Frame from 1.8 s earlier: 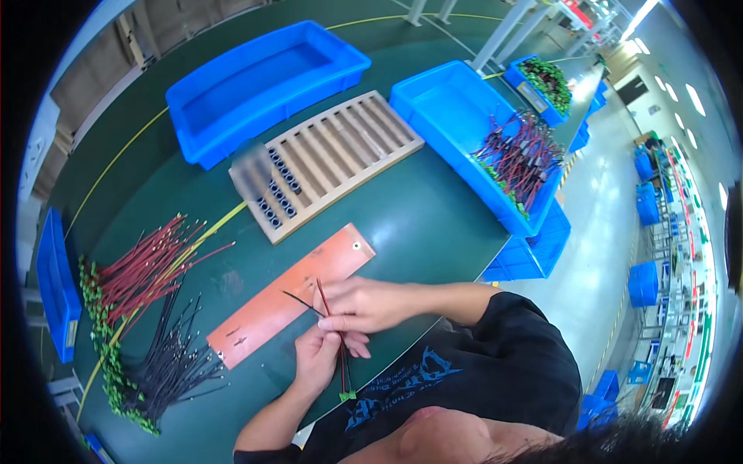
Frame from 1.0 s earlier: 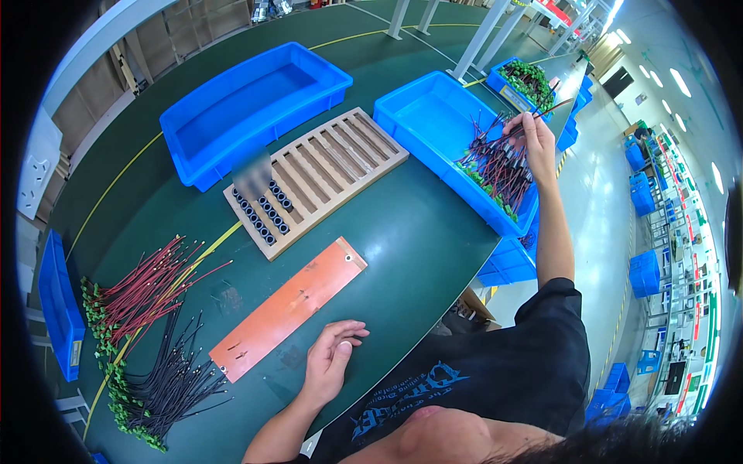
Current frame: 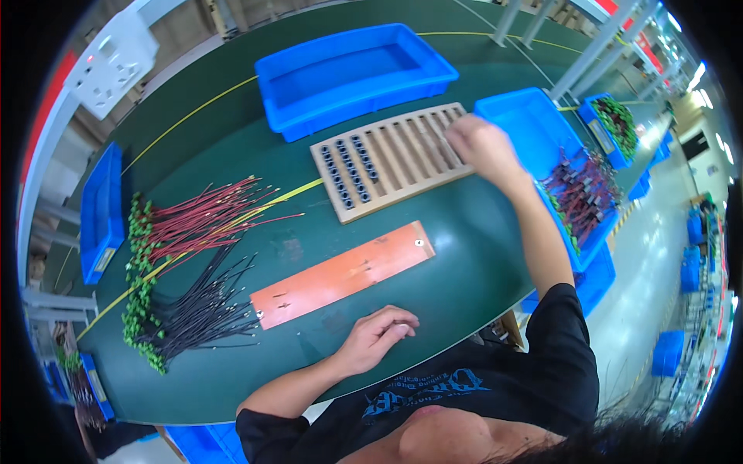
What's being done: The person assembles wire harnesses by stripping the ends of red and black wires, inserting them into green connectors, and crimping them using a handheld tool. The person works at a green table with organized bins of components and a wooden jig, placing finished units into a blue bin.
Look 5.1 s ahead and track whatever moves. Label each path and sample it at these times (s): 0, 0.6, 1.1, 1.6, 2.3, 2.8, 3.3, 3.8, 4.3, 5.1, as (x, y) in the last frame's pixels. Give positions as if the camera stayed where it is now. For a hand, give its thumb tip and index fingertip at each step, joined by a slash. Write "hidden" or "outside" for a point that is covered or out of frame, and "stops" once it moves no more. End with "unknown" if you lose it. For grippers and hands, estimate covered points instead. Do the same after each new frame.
red wire with green connector: hidden hidden hidden (129, 266) (161, 294) (158, 299) (136, 290) (147, 247) (363, 288) (371, 298)
black wire with green connector: hidden hidden hidden hidden (159, 312) (153, 321) (138, 312) (154, 287) (369, 291) (375, 300)
black cylindrical ferrite core: (376, 181) (373, 179) (378, 168) (376, 171) (373, 170) (374, 170) (380, 160) (410, 169) (403, 245) (408, 237)
left hand: (403, 327)/(415, 322) (391, 331)/(392, 325) (187, 257)/(189, 247) (120, 276)/(117, 272) (170, 297)/(165, 290) (174, 298)/(169, 289) (141, 291)/(139, 283) (162, 279)/(171, 283) (362, 294)/(377, 308) (368, 310)/(383, 306)
right hand: (450, 137)/(454, 133) (375, 174)/(384, 168) (377, 161)/(384, 160) (376, 166)/(385, 163) (374, 168)/(384, 164) (374, 167)/(384, 164) (379, 158)/(385, 157) (411, 150)/(404, 150) (395, 240)/(372, 240) (402, 234)/(380, 237)

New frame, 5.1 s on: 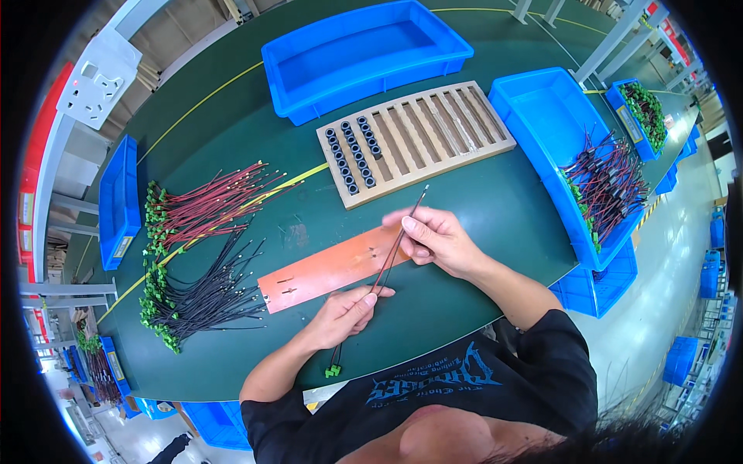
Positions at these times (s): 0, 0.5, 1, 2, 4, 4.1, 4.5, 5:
red wire with green connector: (375, 285) (374, 282) (375, 284) (369, 281) (379, 284) (379, 285) (405, 252) (405, 279)
black wire with green connector: (378, 288) (377, 284) (378, 286) (373, 282) (382, 286) (381, 286) (403, 256) (405, 277)
black cylindrical ferrite core: (410, 226) (403, 239) (408, 233) (424, 214) (420, 219) (408, 239) (422, 228) (360, 285)
left hand: (372, 297)/(389, 293) (370, 290)/(389, 293) (372, 292)/(390, 297) (370, 288)/(382, 292) (379, 294)/(388, 286) (379, 294)/(390, 291) (372, 298)/(386, 303) (340, 311)/(341, 298)
right hand: (407, 220)/(386, 223) (398, 235)/(394, 196) (403, 236)/(394, 202) (433, 195)/(416, 191) (427, 206)/(415, 190) (408, 231)/(395, 201) (425, 221)/(402, 212) (366, 280)/(346, 274)

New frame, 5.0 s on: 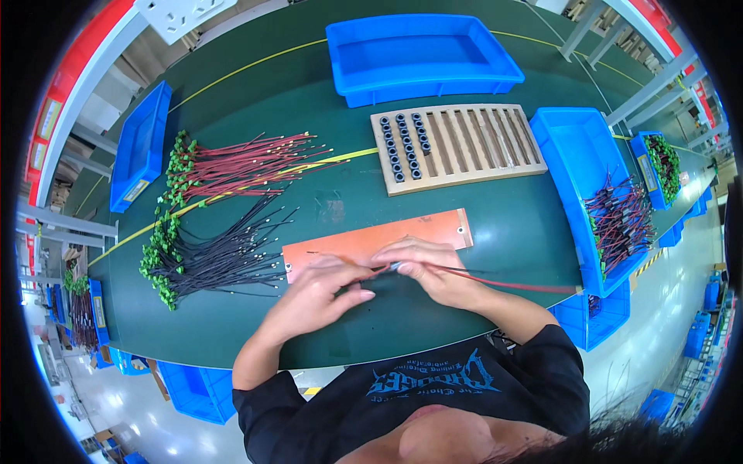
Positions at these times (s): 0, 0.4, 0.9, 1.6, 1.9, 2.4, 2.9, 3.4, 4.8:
red wire with green connector: (439, 268) (393, 258) (390, 248) (392, 246) (394, 244) (396, 242) (397, 241) (383, 239) (350, 231)
black wire with green connector: (439, 267) (396, 259) (390, 248) (394, 246) (396, 243) (391, 243) (392, 243) (384, 250) (354, 234)
black cylindrical ferrite core: (396, 267) (353, 263) (351, 258) (353, 252) (353, 253) (352, 253) (351, 250) (351, 257) (357, 248)
left hand: (369, 289)/(371, 277) (323, 276)/(324, 259) (303, 265)/(297, 243) (306, 258)/(297, 234) (325, 294)/(307, 269) (312, 275)/(304, 263) (308, 270)/(305, 259) (314, 267)/(304, 241) (341, 237)/(340, 231)
right hand: (402, 263)/(384, 253) (360, 264)/(344, 262) (354, 250)/(343, 257) (357, 241)/(346, 253) (354, 242)/(346, 254) (353, 242)/(346, 253) (354, 242)/(345, 250) (354, 248)/(339, 258) (353, 250)/(350, 244)

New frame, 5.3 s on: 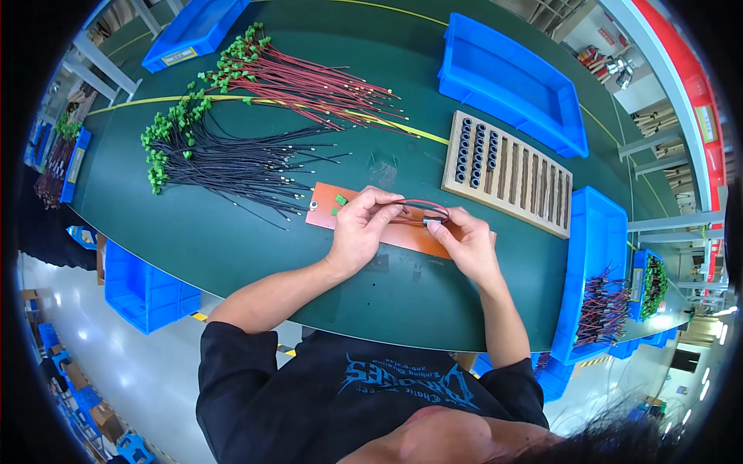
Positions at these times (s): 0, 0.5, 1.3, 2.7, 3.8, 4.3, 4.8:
red wire with green connector: (427, 211) (422, 218) (416, 222) (409, 234) (435, 232) (434, 233) (424, 237)
black wire with green connector: (430, 205) (425, 217) (416, 226) (409, 238) (434, 236) (434, 236) (424, 240)
black cylindrical ferrite core: (432, 222) (431, 226) (430, 229) (418, 240) (442, 234) (443, 236) hidden
left hand: (394, 209)/(398, 204) (400, 223)/(402, 215) (403, 226)/(406, 224) (416, 243)/(418, 227) (433, 233)/(430, 239) (431, 237)/(428, 241) (443, 240)/(442, 243)
right hand: (431, 226)/(430, 216) (431, 231)/(432, 223) (429, 236)/(435, 226) (478, 236)/(476, 235) (458, 234)/(448, 233) (457, 234)/(446, 238) (449, 241)/(450, 243)

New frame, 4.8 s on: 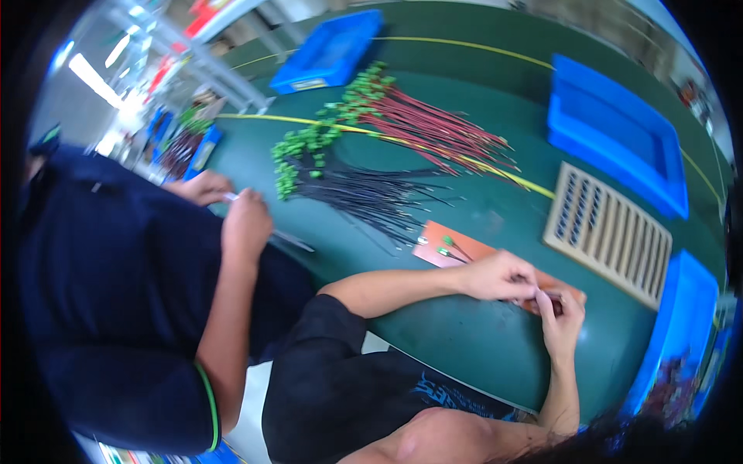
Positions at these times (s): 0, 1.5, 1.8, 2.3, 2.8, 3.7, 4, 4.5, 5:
red wire with green connector: (517, 288) (503, 279) (506, 277) (503, 277) (504, 278) (532, 284) (512, 279) (516, 283) (519, 280)
black wire with green connector: (515, 291) (500, 282) (503, 280) (501, 281) (502, 281) (532, 288) (512, 283) (516, 288) (519, 284)
black cylindrical ferrite core: hidden (508, 285) (509, 283) (510, 284) (514, 285) (521, 286) (523, 286) (525, 288) (531, 286)
left hand: (532, 293)/(532, 296) (504, 290)/(509, 279) (503, 287)/(507, 276) (506, 290)/(511, 271) (512, 293)/(519, 272) (548, 299)/(550, 292) (521, 294)/(526, 282) stops
right hand: (539, 295)/(540, 297) (538, 292)/(543, 292) (540, 293)/(544, 294) (546, 294)/(547, 291) (553, 298)/(555, 300) (559, 295)/(559, 295) (566, 290)/(566, 297) (559, 307)/(555, 304) (564, 290)/(561, 297)

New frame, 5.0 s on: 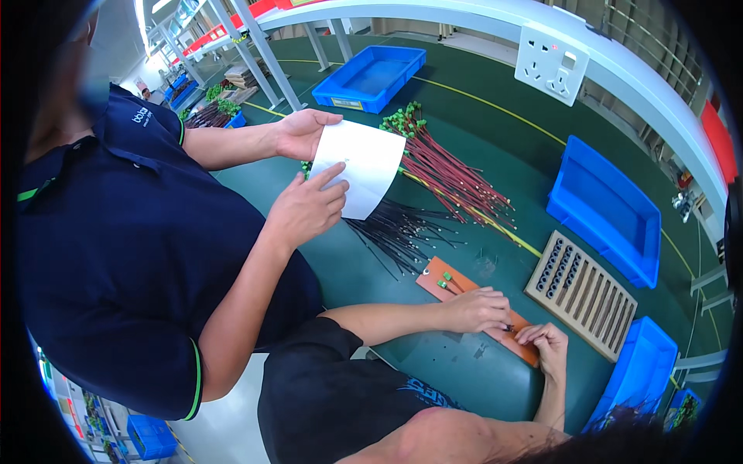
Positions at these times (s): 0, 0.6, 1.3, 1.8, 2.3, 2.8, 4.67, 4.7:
black cylindrical ferrite core: (509, 328) (505, 331) (508, 328) (503, 326) stops
left hand: (499, 331)/(503, 326) (493, 335)/(507, 324) (494, 332)/(511, 321) (493, 335)/(513, 319) (484, 336)/(502, 327) (486, 328)/(500, 317) (494, 329)/(502, 323) (494, 330)/(502, 323)
right hand: (536, 335)/(532, 342) (540, 328)/(531, 345) (543, 322)/(532, 336) (544, 326)/(531, 341) (529, 328)/(525, 345) (520, 328)/(517, 340) (525, 327)/(522, 327) (527, 327)/(523, 326)

